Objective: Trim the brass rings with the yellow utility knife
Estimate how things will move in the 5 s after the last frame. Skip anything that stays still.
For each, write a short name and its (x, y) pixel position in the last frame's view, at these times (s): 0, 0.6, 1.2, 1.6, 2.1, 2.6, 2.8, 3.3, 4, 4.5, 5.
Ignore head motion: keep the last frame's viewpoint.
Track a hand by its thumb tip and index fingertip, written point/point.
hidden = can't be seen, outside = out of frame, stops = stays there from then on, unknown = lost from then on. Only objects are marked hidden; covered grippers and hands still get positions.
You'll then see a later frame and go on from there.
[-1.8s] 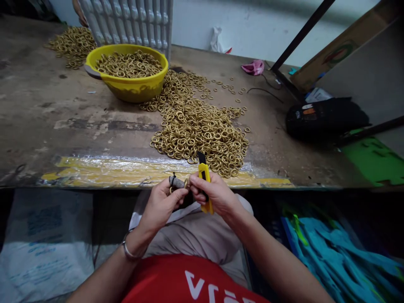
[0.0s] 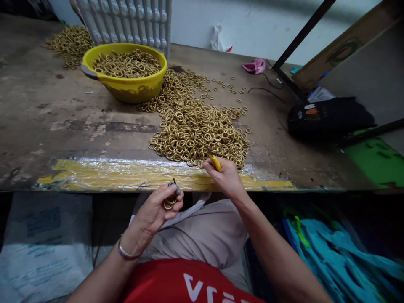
yellow utility knife: (215, 162) (204, 186) (194, 199) (199, 172) (200, 173) (201, 191) (201, 198) (196, 200) (188, 167) (192, 186) (191, 196)
brass ring: (202, 164) (183, 196) (182, 192) (181, 197) hidden hidden hidden hidden hidden hidden hidden
brass ring: hidden hidden hidden hidden (183, 179) (180, 194) (179, 195) (182, 193) (168, 190) hidden hidden
handful of brass rings: (169, 203) (163, 215) (163, 204) (163, 204) (163, 203) (164, 203) (165, 203) (166, 203) (161, 198) stops
left hand: (178, 187)/(179, 196) (181, 196)/(183, 201) (184, 199)/(180, 202) (182, 201)/(178, 208) (173, 183)/(173, 188) (180, 199)/(181, 200) (179, 201)/(179, 202) (182, 203)/(183, 202) (169, 191)/(169, 196) (178, 192)/(170, 186) (173, 194)/(176, 200)
right hand: (204, 165)/(206, 172) (188, 191)/(194, 201) (203, 198)/(193, 196) (206, 176)/(201, 174) (189, 175)/(193, 184) (188, 191)/(188, 199) (198, 198)/(192, 201) (205, 201)/(194, 196) (196, 168)/(193, 168) (174, 183)/(182, 186) (188, 196)/(189, 203)

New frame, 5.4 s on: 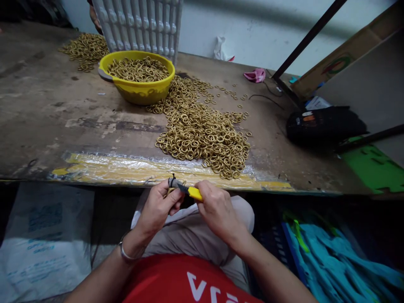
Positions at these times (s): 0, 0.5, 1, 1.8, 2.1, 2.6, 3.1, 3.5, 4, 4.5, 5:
yellow utility knife: (195, 194) (202, 176) (188, 161) (196, 182) (194, 189) (193, 191) (208, 163) (201, 155) (217, 155) (231, 171) (231, 174)
brass ring: (184, 184) (182, 194) hidden hidden hidden hidden hidden hidden hidden hidden hidden
handful of brass rings: (170, 191) (168, 199) (159, 196) (163, 194) (166, 192) (170, 189) (173, 201) (174, 209) hidden hidden hidden
small cluster of brass rings: hidden hidden hidden hidden hidden hidden hidden hidden (205, 162) (211, 171) (212, 174)
left hand: (184, 189)/(181, 193) (181, 197)/(177, 202) (163, 179)/(169, 190) (180, 188)/(179, 187) (182, 186)/(181, 190) (185, 186)/(180, 193) (183, 186)/(177, 194) (185, 211)/(182, 213) (202, 220)/(198, 221) (206, 175)/(200, 176) (165, 195)/(161, 198)
right hand: (203, 195)/(195, 194) (210, 181)/(205, 181) (194, 158)/(191, 160) (181, 175)/(189, 184) (194, 191)/(192, 194) (202, 191)/(195, 191) (211, 164)/(209, 165) (201, 157)/(203, 160) (205, 158)/(205, 161) (217, 169)/(215, 170) (218, 173)/(218, 176)

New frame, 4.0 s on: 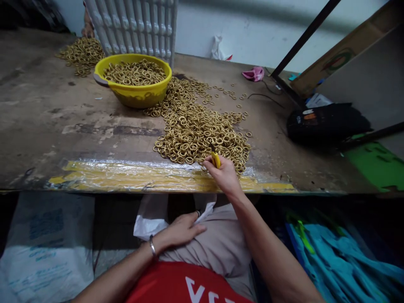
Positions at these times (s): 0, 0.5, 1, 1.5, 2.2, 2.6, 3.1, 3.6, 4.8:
yellow utility knife: (216, 159) (231, 175) (231, 178) (233, 176) (232, 177) (234, 185) (230, 188) (224, 195) (235, 182)
small cluster of brass rings: (205, 166) (211, 175) (212, 179) (213, 178) (210, 177) (208, 189) (205, 199) stops
left hand: (203, 226)/(199, 227) (205, 180)/(200, 181) (165, 200)/(161, 203) unknown
right hand: (204, 162)/(204, 165) (216, 173)/(215, 175) (218, 178)/(218, 181) (218, 176)/(218, 178) (214, 177)/(215, 181) (214, 187)/(211, 191) (211, 192)/(206, 191) (216, 195)/(207, 192) (223, 181)/(223, 189)

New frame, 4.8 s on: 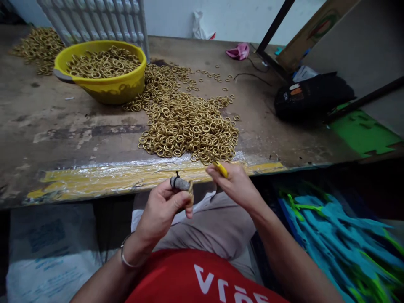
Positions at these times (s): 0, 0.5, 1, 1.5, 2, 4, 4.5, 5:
yellow utility knife: (222, 170) (209, 196) (210, 201) (225, 185) (216, 185) hidden hidden (225, 157)
small cluster of brass rings: (190, 194) (189, 193) (194, 196) (200, 195) (198, 193) hidden hidden hidden
left hand: (192, 196)/(188, 199) (192, 183)/(189, 186) (195, 188)/(193, 192) (199, 195)/(202, 197) (203, 199)/(203, 200) unknown
right hand: (210, 171)/(211, 178) (192, 200)/(191, 193) (198, 200)/(197, 202) (206, 187)/(206, 193) (198, 192)/(199, 191) unknown

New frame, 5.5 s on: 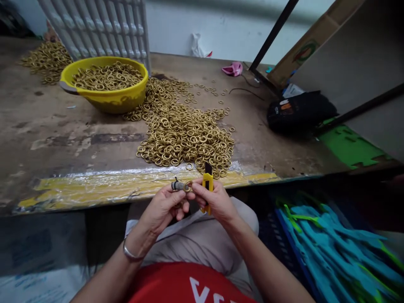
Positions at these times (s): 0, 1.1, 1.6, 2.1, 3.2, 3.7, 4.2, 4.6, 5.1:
yellow utility knife: (208, 185) (198, 172) (210, 182) (230, 198) (217, 220) (208, 204) (213, 202) (202, 211) (213, 175)
small cluster of brass rings: hidden (168, 210) hidden hidden (178, 222) (175, 217) (177, 218) (177, 213) (175, 216)
brass ring: (188, 188) (181, 204) hidden hidden hidden hidden hidden hidden hidden
brass ring: hidden hidden hidden (211, 200) (199, 216) (191, 212) (193, 209) (193, 204) (192, 210)
left hand: (188, 193)/(190, 192) (180, 211)/(176, 219) unknown
right hand: (193, 184)/(192, 187) (202, 175)/(198, 174) unknown

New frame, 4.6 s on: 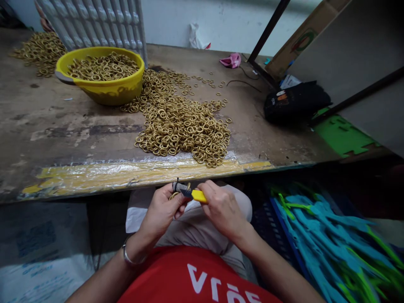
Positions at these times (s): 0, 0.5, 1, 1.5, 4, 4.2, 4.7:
yellow utility knife: (198, 195) (209, 163) (192, 154) (198, 159) hidden hidden (216, 168)
small cluster of brass rings: (174, 195) (173, 198) (166, 191) (165, 190) hidden hidden hidden
brass ring: hidden hidden hidden (181, 165) hidden hidden (192, 176)
left hand: (191, 192)/(187, 198) (188, 197)/(186, 204) (171, 181)/(175, 183) (175, 174)/(175, 185) outside (144, 193)/(144, 194) (186, 175)/(185, 181)
right hand: (203, 195)/(197, 194) (212, 166)/(209, 166) (197, 156)/(196, 157) (183, 159)/(185, 164) unknown

